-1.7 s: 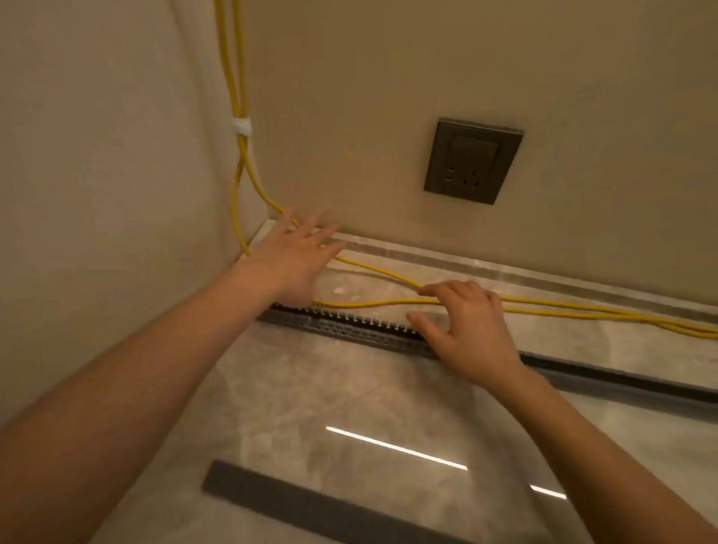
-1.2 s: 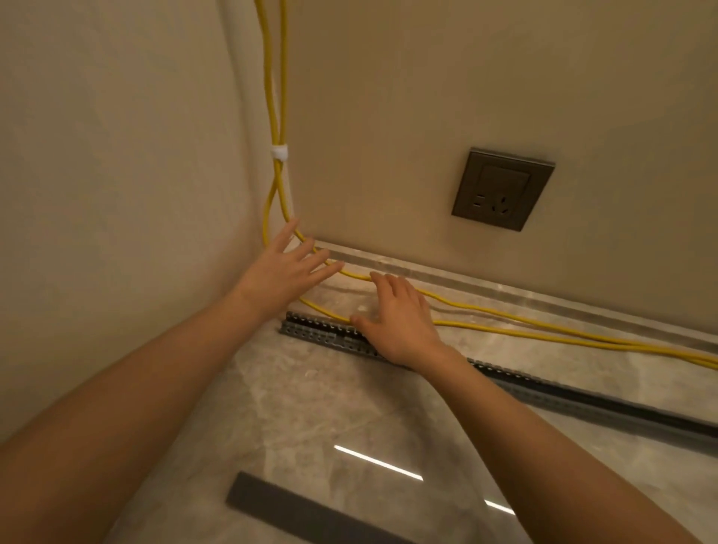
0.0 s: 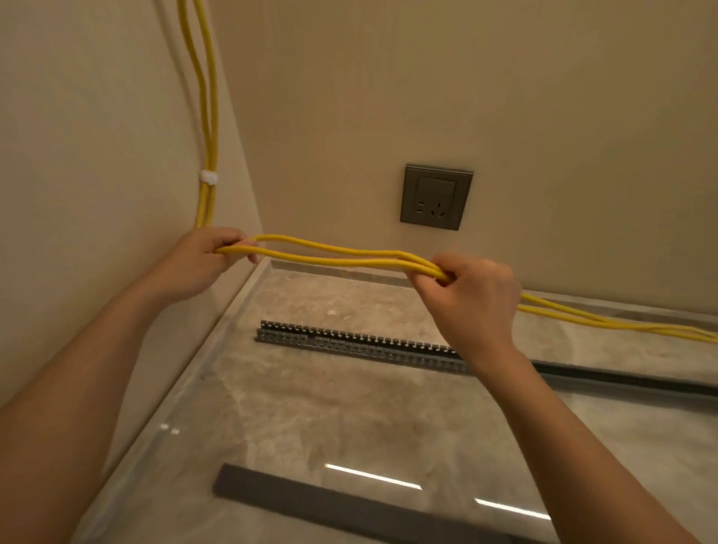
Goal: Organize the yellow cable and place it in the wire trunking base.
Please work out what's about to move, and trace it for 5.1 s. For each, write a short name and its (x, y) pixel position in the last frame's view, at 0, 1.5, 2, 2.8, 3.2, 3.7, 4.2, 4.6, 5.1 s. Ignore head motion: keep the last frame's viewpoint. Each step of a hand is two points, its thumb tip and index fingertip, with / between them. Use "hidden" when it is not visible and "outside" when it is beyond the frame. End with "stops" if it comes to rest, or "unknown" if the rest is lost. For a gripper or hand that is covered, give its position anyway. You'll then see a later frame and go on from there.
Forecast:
yellow cable: (342, 257) (330, 317) (324, 301) (324, 329) (326, 332) (337, 330) (346, 327) (344, 329) (332, 324)
left hand: (255, 242)/(256, 263) (266, 305)/(252, 299) (268, 308)/(259, 297) (264, 317)/(252, 306) (280, 326)/(261, 290) (315, 336)/(302, 297) (300, 315)/(271, 285) (301, 310)/(281, 284) (401, 328)/(390, 299)
right hand: (410, 260)/(426, 288) (394, 325)/(385, 317) (386, 305)/(382, 296) (381, 346)/(376, 333) (376, 362)/(367, 333) (371, 354)/(364, 325) (375, 351)/(373, 316) (370, 350)/(368, 316) (412, 329)/(401, 300)

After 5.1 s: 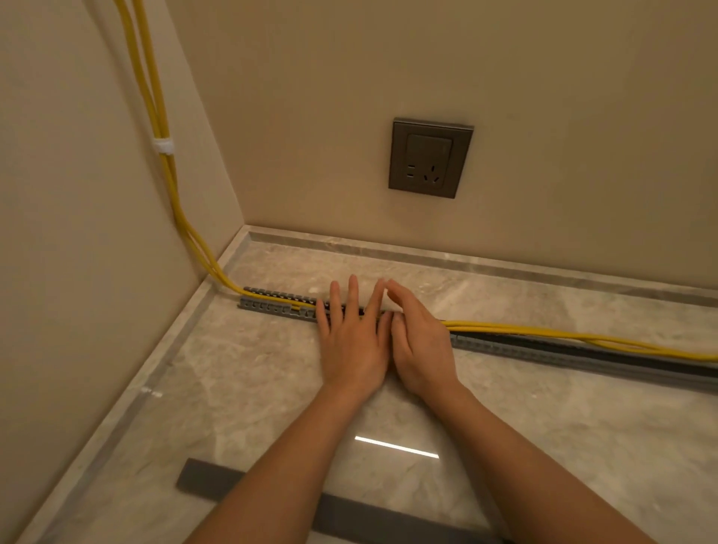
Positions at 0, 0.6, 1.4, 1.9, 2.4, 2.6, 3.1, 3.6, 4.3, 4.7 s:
yellow cable: (309, 306) (421, 322) (427, 328) (432, 326) (419, 325) (442, 332) (429, 326) (523, 342) (561, 344) (561, 343)
left hand: (386, 309)/(376, 276) (385, 311)/(382, 285) (386, 311)/(379, 290) (386, 312)/(379, 293) (389, 310)/(380, 281) (425, 328)/(420, 291) (502, 366)/(486, 313) (514, 345)/(501, 309) stops
right hand: (397, 311)/(386, 279) (464, 334)/(465, 314) (490, 352)/(485, 335) (486, 352)/(487, 315) (493, 354)/(490, 319) (511, 348)/(500, 311) (522, 339)/(506, 317) (554, 372)/(538, 341) (668, 357)/(669, 357) (673, 359)/(686, 357)

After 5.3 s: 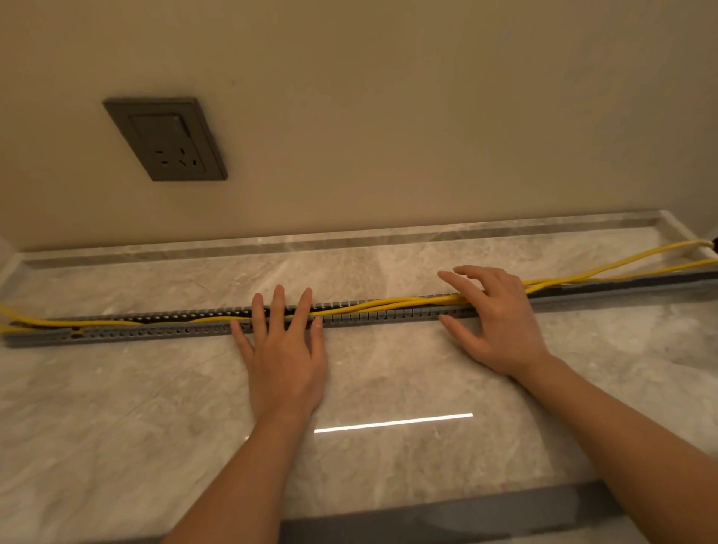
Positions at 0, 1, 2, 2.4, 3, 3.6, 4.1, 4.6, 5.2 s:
yellow cable: (359, 308) (349, 310) (491, 293) (500, 289) (500, 291) (506, 293) (505, 295) (501, 297) (522, 298)
left hand: (314, 317)/(306, 285) (319, 317)/(305, 286) (488, 302)/(452, 264) (486, 300)/(457, 266) (487, 299)/(459, 266) (488, 299)/(458, 266) (488, 299)/(456, 265) (487, 299)/(456, 268) (488, 304)/(458, 273)
right hand: (443, 313)/(444, 277) (389, 343)/(386, 292) (564, 292)/(548, 262) (589, 251)/(602, 277) (594, 253)/(621, 269) (597, 272)/(607, 255) (548, 329)/(532, 286) (541, 327)/(529, 289) (565, 322)/(562, 279)

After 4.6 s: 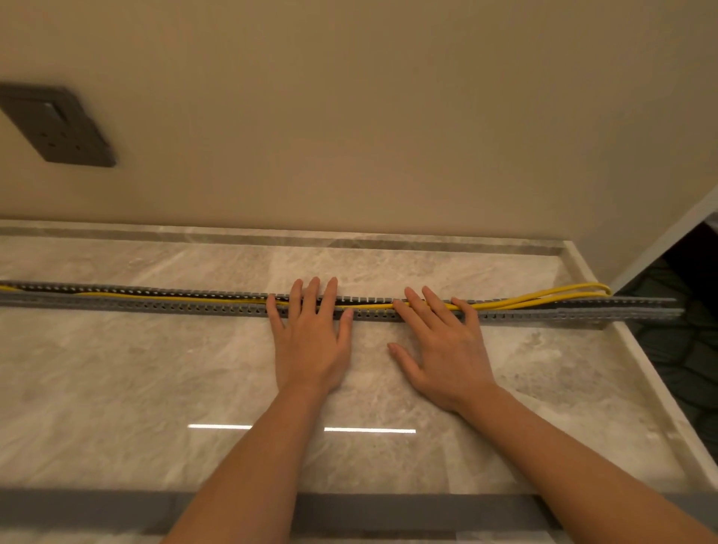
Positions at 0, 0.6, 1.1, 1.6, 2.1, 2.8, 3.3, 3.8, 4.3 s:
yellow cable: (365, 306) (383, 310) (381, 309) (376, 309) (386, 311) (519, 302) (524, 298) (515, 297) (533, 301)
left hand: (346, 306)/(330, 274) (347, 311)/(331, 279) (347, 309)/(334, 283) (347, 308)/(335, 288) (348, 310)/(337, 288) (521, 316)/(491, 277) (526, 317)/(492, 278) (519, 316)/(491, 279) (520, 316)/(490, 279)
right hand: (392, 340)/(399, 302) (417, 337)/(425, 294) (423, 331)/(436, 305) (426, 332)/(435, 301) (421, 331)/(431, 293) (614, 273)/(566, 260) (662, 245)/(597, 287) (637, 278)/(607, 314) (680, 263)/(671, 297)

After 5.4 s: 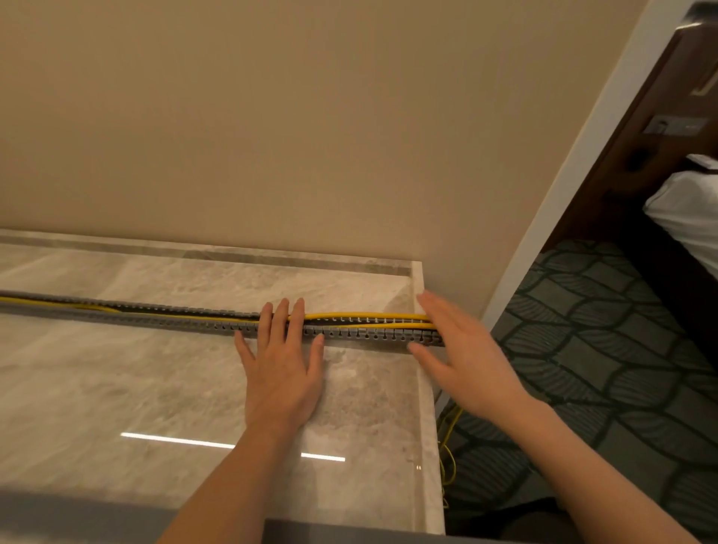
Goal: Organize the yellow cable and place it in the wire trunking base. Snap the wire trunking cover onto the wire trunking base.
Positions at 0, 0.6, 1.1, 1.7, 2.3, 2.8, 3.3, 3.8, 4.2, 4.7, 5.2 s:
yellow cable: (331, 317) (327, 318) (330, 326) (334, 328) (331, 329) (336, 328) outside stops
gray flat wire trunking cover: (292, 533) (292, 533) (292, 533) (292, 533) (292, 533) (292, 533) (292, 533) (292, 533) (292, 533) (74, 425) (99, 371)
left hand: (316, 332)/(296, 295) (316, 332)/(299, 296) (319, 333)/(308, 294) (316, 333)/(306, 296) (318, 333)/(305, 298) (318, 333)/(305, 296) (218, 407)/(234, 365) outside outside outside outside
right hand: (408, 340)/(415, 290) (394, 375)/(401, 306) (397, 383)/(400, 321) (394, 378)/(392, 316) (416, 381)/(428, 335) (419, 376)/(419, 319) (337, 421)/(340, 359) outside outside outside outside

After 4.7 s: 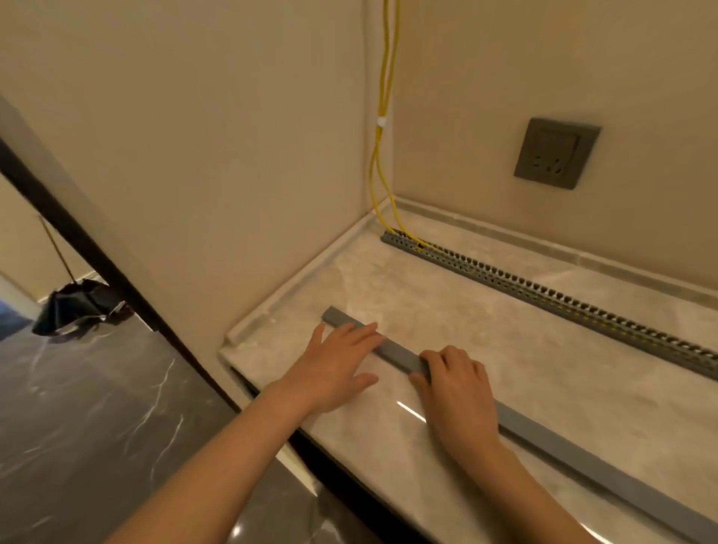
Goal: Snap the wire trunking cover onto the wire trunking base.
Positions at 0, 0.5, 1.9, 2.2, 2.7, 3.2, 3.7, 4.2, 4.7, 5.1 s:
yellow cable: (393, 219) (393, 219) (393, 219) (386, 201) (378, 185) (367, 169) stops
gray slotted wire trunking base: (550, 301) (550, 301) (550, 301) (550, 301) (491, 296) (505, 294) (498, 290) (501, 287) (555, 322) (555, 324)
gray flat wire trunking cover: (533, 433) (553, 388) (566, 340) (570, 331) (579, 325) (584, 310) (586, 316) (590, 316) (612, 333) (612, 334)
left hand: (379, 372)/(386, 331) (397, 288)/(395, 275) (409, 197)/(371, 181) (384, 203)/(388, 201) (393, 224)/(401, 228) (394, 218)/(405, 220) (396, 215)/(409, 217) (402, 224)/(409, 214) (401, 233)/(408, 223) (400, 236)/(404, 228)
right hand: (416, 387)/(424, 372) (415, 297)/(427, 287) (466, 268)/(486, 268) (477, 261)/(494, 260) (473, 263)/(488, 258) (476, 241)/(494, 257) (469, 240)/(477, 255) (476, 241)/(482, 250) (535, 265)/(564, 297) (532, 265)/(564, 291)

